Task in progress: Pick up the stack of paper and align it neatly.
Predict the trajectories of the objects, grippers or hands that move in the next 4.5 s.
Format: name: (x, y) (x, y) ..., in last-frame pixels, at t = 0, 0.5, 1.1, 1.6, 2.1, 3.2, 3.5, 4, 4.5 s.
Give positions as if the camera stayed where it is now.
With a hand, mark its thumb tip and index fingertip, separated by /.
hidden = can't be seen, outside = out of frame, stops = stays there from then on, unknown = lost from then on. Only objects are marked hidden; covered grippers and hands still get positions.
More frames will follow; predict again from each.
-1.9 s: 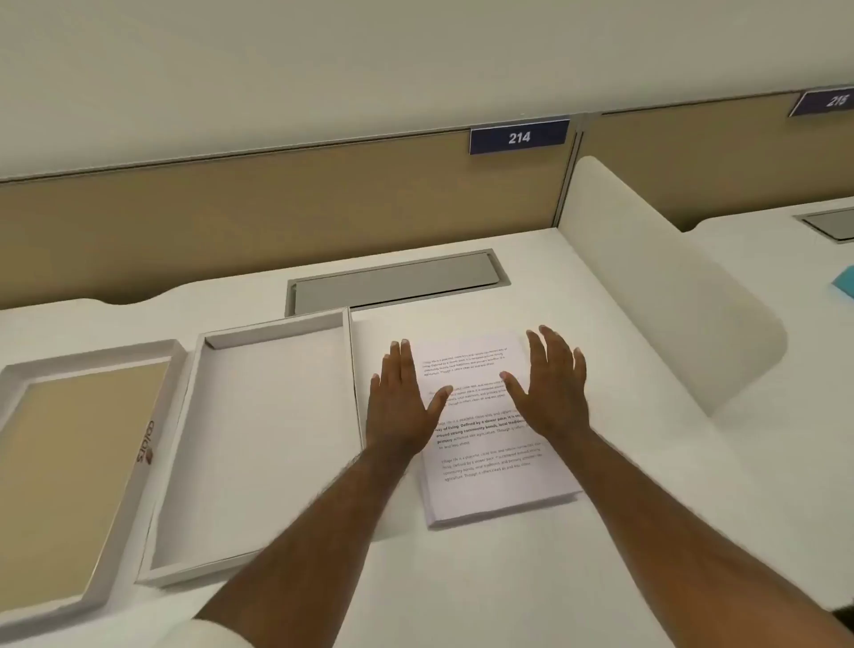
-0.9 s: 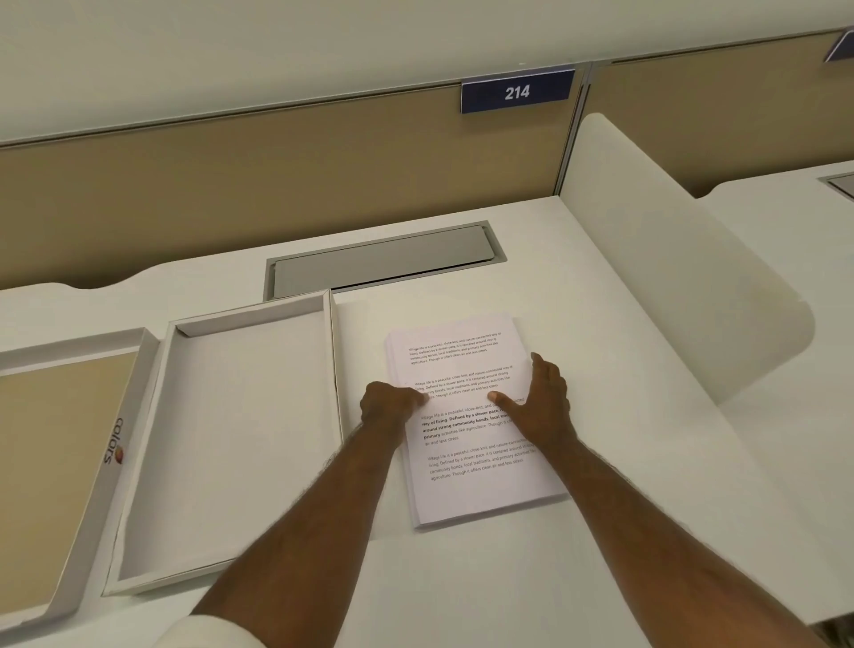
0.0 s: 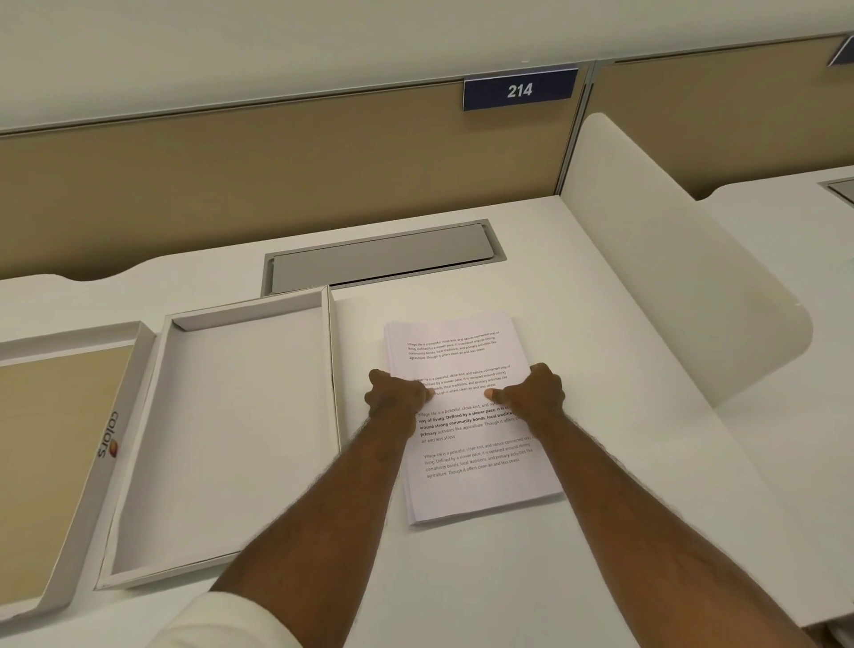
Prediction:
stack of printed paper: (466, 413) (466, 413) (472, 409) (479, 356) (465, 375) (466, 392) (461, 382) stops
left hand: (433, 391)/(394, 381) (419, 388)/(388, 376) (420, 390)/(409, 374) (413, 346)/(403, 323) (399, 355)/(388, 334) (427, 379)/(400, 340) (420, 377)/(395, 343) (414, 375)/(400, 347) (410, 373)/(397, 351)
right hand: (485, 392)/(527, 380) (484, 391)/(526, 380) (486, 388)/(515, 376) (515, 338)/(536, 315) (501, 357)/(529, 322) (525, 363)/(536, 339) (510, 364)/(536, 331) (511, 364)/(532, 339) (517, 364)/(536, 345)

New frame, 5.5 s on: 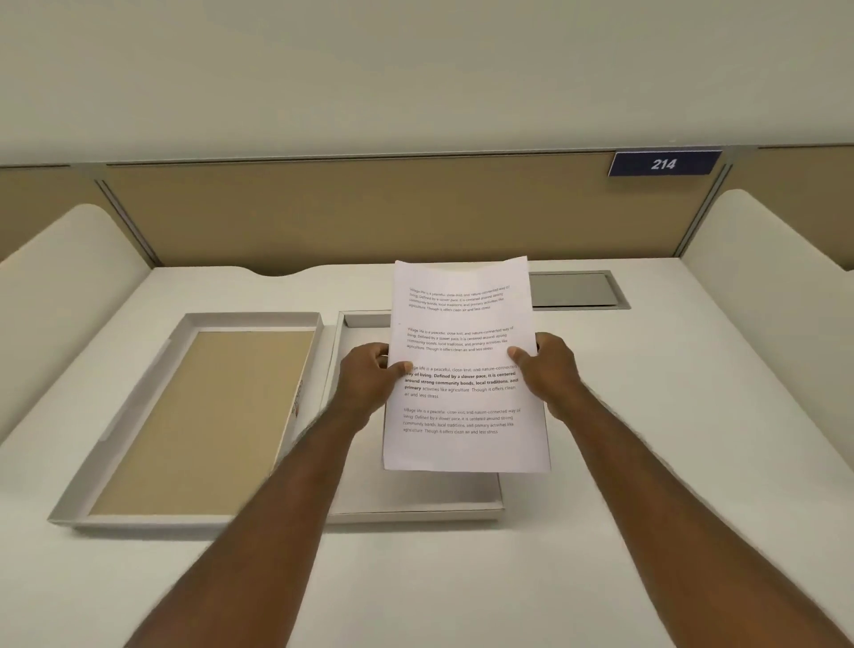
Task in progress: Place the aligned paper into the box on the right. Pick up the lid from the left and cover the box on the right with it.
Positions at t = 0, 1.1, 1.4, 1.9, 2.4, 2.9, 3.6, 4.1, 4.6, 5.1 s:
stack of printed paper: (463, 366) (407, 400) stops
green and white box lid with brown interior: (216, 408) (216, 408) (216, 408) (216, 408) (216, 408) (216, 408) (216, 408) (228, 415) (222, 288) (236, 192)
left hand: (409, 365)/(400, 357) (362, 399)/(351, 399) (357, 405)/(347, 402) (356, 410)/(355, 392) (360, 417)/(353, 386) (378, 394)/(351, 359) (150, 416)/(123, 400) (82, 470)/(97, 466) (69, 366)/(68, 348) (137, 293)/(124, 257)
right hand: (514, 346)/(519, 345) (445, 385)/(457, 385) (446, 387)/(463, 386) (442, 398)/(466, 383) (433, 390)/(469, 377) (420, 391)/(447, 363) (268, 405)/(300, 388) (283, 439)/(286, 404) (310, 331)/(306, 306) (187, 202)/(227, 214)

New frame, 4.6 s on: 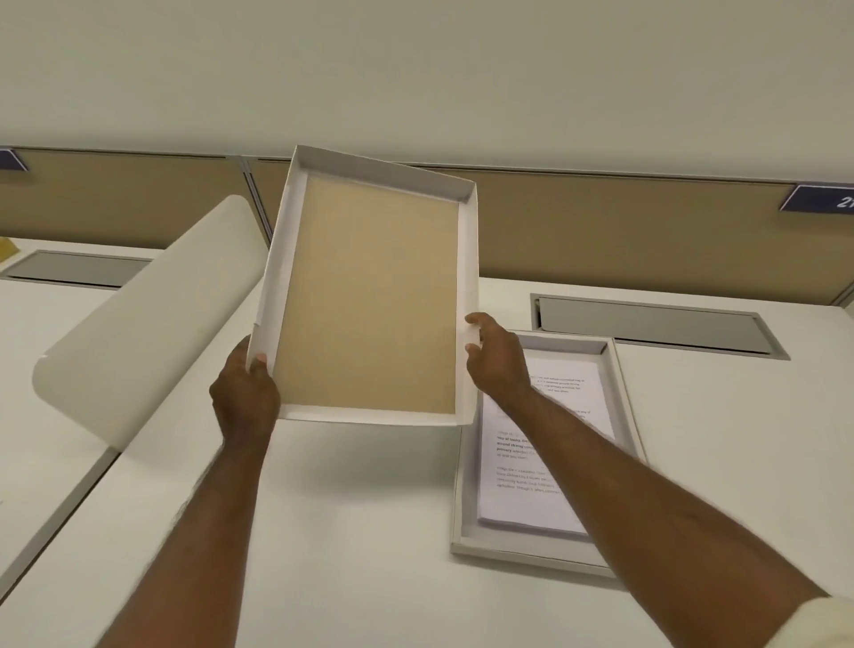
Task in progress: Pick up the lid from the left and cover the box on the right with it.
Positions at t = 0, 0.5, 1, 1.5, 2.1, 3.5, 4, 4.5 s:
green and white box lid with brown interior: (371, 291) (440, 199) (560, 219) (589, 272) (560, 357) (552, 428) (550, 433) (551, 437)
left hand: (253, 358)/(249, 339) (365, 299)/(353, 261) (582, 378)/(542, 333) (448, 340)/(430, 338) (470, 373)/(479, 365) (467, 447)/(451, 418) (471, 459)/(456, 425) (502, 462)/(490, 421)
right hand: (474, 349)/(469, 322) (436, 213)/(439, 225) (543, 257)/(545, 251) (680, 314)/(664, 279) (660, 353)/(654, 349) (642, 435)/(643, 413) (627, 453)/(637, 426) (597, 453)/(611, 417)

